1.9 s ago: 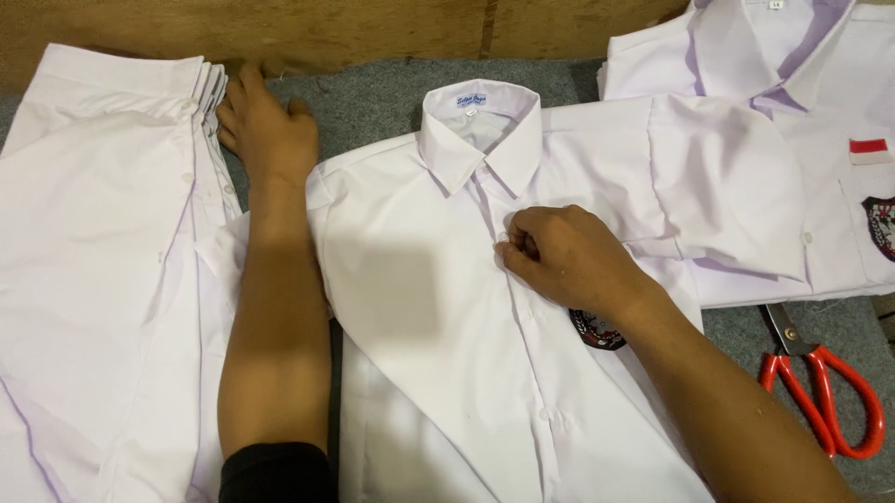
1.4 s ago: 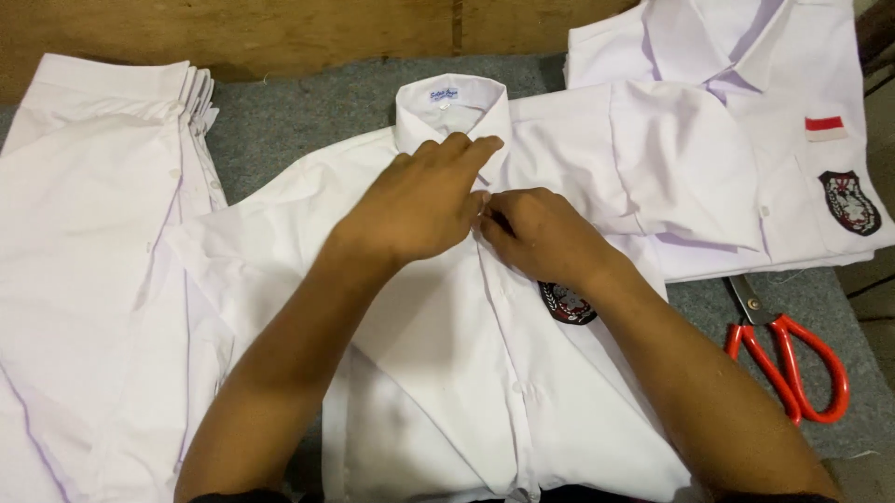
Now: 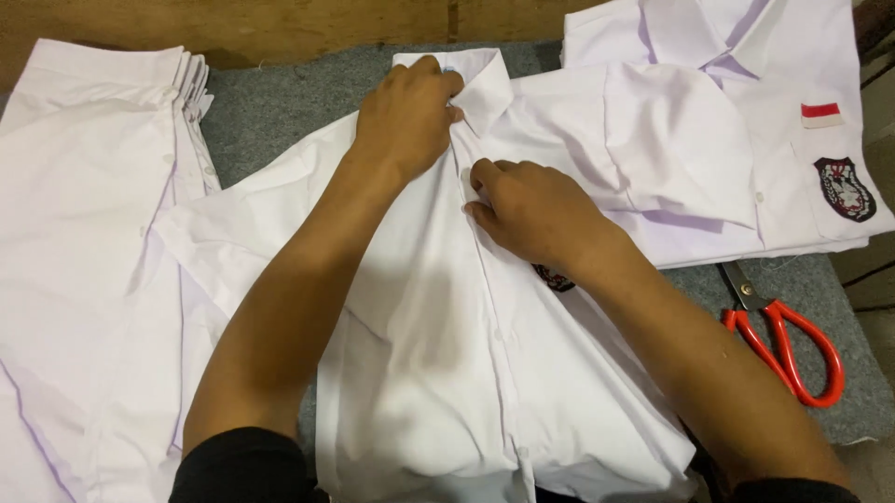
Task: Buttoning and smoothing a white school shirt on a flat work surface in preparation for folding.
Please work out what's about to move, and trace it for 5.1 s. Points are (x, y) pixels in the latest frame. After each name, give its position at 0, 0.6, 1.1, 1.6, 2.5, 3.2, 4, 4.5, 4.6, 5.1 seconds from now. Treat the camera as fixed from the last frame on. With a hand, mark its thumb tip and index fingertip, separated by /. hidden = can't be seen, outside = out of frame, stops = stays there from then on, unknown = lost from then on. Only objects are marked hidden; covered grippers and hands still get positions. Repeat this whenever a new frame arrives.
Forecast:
white short-sleeved school shirt: (482, 258) (470, 257) (466, 265) (468, 254) (460, 257) (466, 268) (478, 268) (472, 275) (468, 278) (474, 271)
left hand: (451, 110)/(442, 110) (427, 65)/(427, 49) (434, 230)/(429, 179) (282, 167)/(268, 137) (352, 233)/(344, 179) unknown
right hand: (476, 207)/(488, 194) (462, 201)/(477, 179) (474, 194)/(471, 166) (604, 112)/(594, 103) (716, 90)/(713, 75) (672, 482)/(625, 409) unknown

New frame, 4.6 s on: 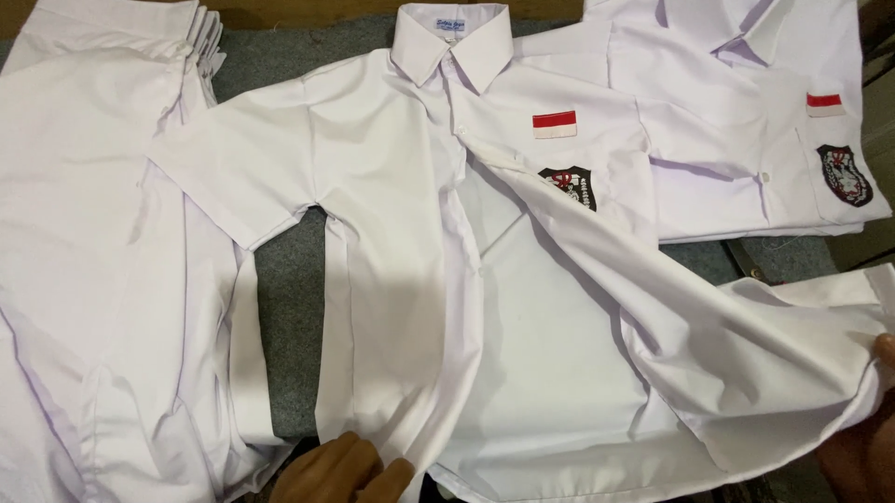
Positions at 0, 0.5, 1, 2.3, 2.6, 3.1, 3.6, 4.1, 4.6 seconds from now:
white short-sleeved school shirt: (487, 246) (483, 251) (478, 260) (478, 260) (479, 265) (486, 248) stops
left hand: (406, 492)/(394, 478) (444, 495)/(446, 497) (349, 410)/(327, 405) (321, 405)/(322, 374) (444, 231)/(440, 208) (464, 227)/(473, 218) (467, 217)/(472, 207) (462, 208)/(469, 217) (464, 202)/(471, 211)

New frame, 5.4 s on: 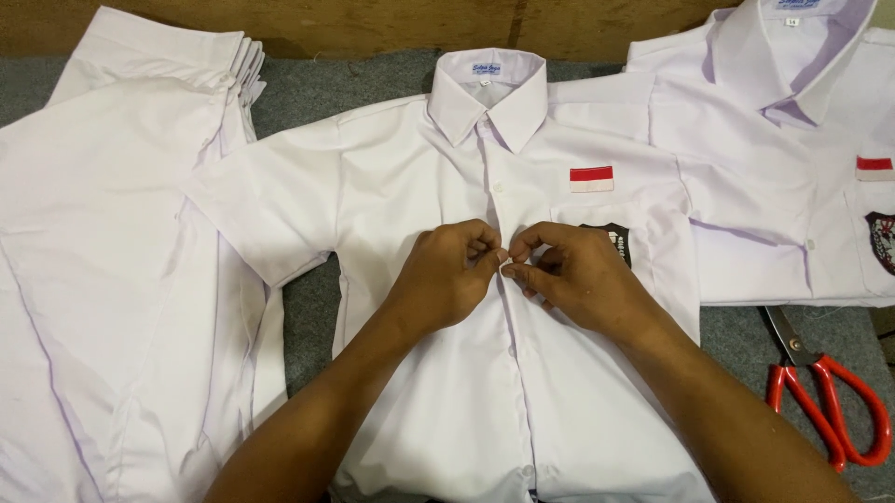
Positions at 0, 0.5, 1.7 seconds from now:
left hand: (495, 251)/(502, 257) (494, 254)/(502, 258) (500, 254)/(484, 243)

